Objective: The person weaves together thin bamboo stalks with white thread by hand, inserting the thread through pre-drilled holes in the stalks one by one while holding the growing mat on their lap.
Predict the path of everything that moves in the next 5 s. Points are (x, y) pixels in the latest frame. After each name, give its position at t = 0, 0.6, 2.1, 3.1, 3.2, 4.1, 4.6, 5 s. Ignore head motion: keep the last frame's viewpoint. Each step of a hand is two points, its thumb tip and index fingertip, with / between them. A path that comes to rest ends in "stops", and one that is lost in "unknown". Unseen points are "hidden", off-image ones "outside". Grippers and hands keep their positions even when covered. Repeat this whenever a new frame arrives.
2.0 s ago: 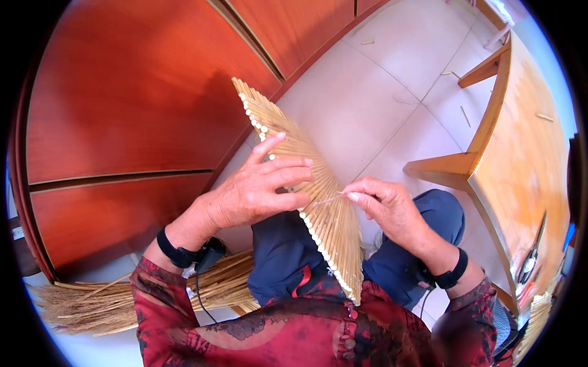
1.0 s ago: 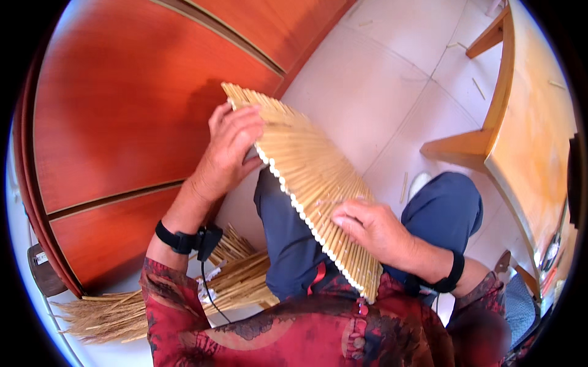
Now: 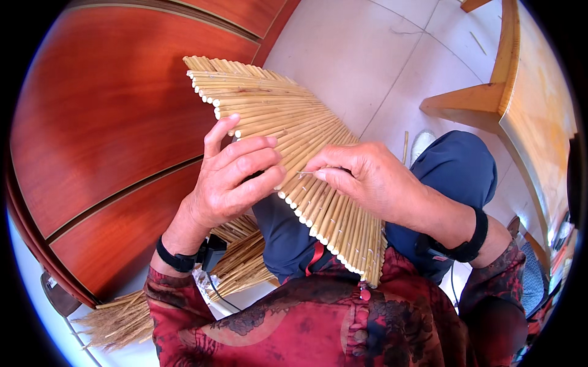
bamboo stalk mat: (299, 151) (296, 151) (288, 169) stops
needle with white thread: (306, 173) (301, 177) (328, 153) hidden hidden hidden hidden hidden
left hand: (267, 177)/(276, 171) (273, 181)/(276, 177) (284, 156)/(293, 142) (290, 152)/(284, 150) stops
right hand: (318, 178)/(312, 172) (317, 180)/(307, 175) (341, 155)/(334, 152) (360, 146)/(337, 141) (354, 145)/(332, 141) (346, 157)/(330, 152) stops

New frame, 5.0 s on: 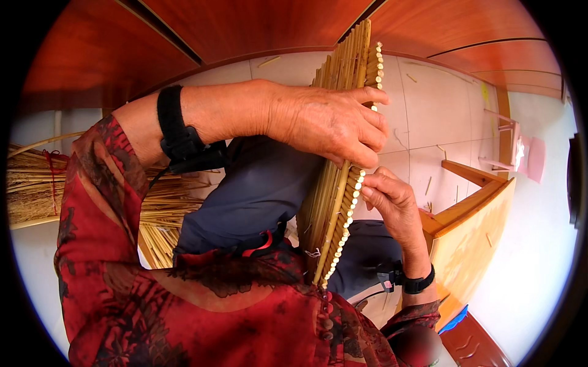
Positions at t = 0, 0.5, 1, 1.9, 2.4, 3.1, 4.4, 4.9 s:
right hand: (361, 191)/(354, 181) (361, 193)/(356, 181) (369, 199)/(366, 187) (370, 196)/(366, 186) (367, 194)/(362, 184) stops

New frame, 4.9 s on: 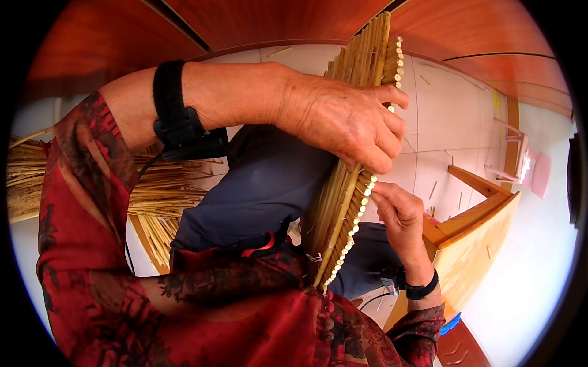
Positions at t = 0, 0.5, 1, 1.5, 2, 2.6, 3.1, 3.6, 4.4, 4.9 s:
bamboo stalk mat: (347, 167) (349, 171) (349, 170) (364, 170) (381, 178) (380, 175) (378, 174) (375, 167) (370, 163) (368, 164)
left hand: (361, 165)/(371, 166) (362, 166)/(374, 167) (362, 162)/(374, 162) (398, 164)/(406, 162) (415, 170)/(436, 171) (412, 173)/(431, 168) (405, 173)/(424, 166) (386, 171)/(407, 161) (382, 167)/(400, 159) (381, 165)/(400, 158)
right hand: (370, 197)/(366, 187) (370, 195)/(368, 186) (368, 190)/(367, 183) (394, 193)/(395, 195) (419, 203)/(415, 193) (419, 204)/(415, 192) (411, 201)/(409, 195) (396, 199)/(393, 193) (384, 197)/(388, 194) (383, 195)/(388, 190)

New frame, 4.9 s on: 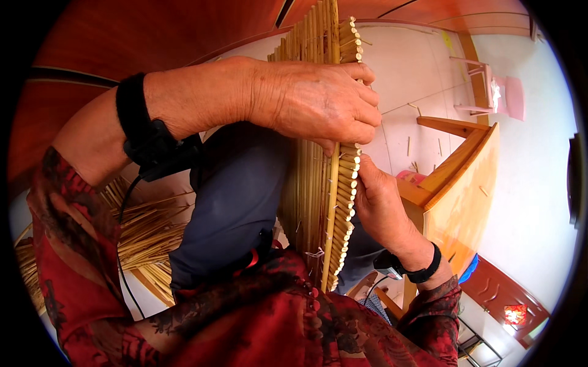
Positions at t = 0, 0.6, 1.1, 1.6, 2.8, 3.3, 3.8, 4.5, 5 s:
bamboo stalk mat: (318, 154) (314, 153) (411, 143) (460, 159) (371, 149) (368, 149) (345, 160) (318, 148) (323, 144)
needle with white thread: hidden hidden hidden hidden hidden hidden (339, 126) (527, 184) (468, 191)
left hand: (332, 150)/(350, 137) (325, 146)/(339, 129) (387, 91)/(416, 52) (465, 179)/(438, 152) (257, 138)/(236, 118) (289, 144)/(259, 119) (308, 116)/(272, 93) (308, 96)/(270, 80) (291, 97)/(253, 84)
right hand: (348, 177)/(351, 170) (352, 172)/(343, 156) (465, 233)/(488, 221) (420, 186)/(440, 173) (383, 185)/(392, 183) (369, 196)/(376, 188) (356, 138)/(370, 136) (535, 187)/(510, 186) (496, 173)/(495, 156)

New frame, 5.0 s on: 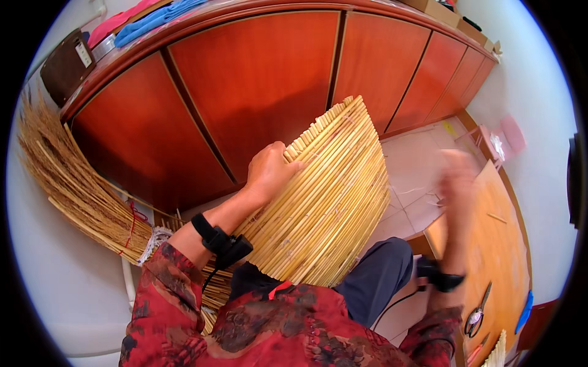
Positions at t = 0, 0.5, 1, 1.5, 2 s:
needle with white thread: (434, 197) (317, 160) (322, 174) (354, 166) (365, 177)
left hand: (297, 166)/(280, 162) (303, 166)/(288, 158) (309, 166)/(303, 155) (321, 176)/(324, 165) (311, 194)/(315, 176)
right hand: (443, 167)/(439, 159) (318, 160)/(321, 167) (328, 177)/(324, 188) (374, 160)/(359, 169) (384, 169)/(373, 179)

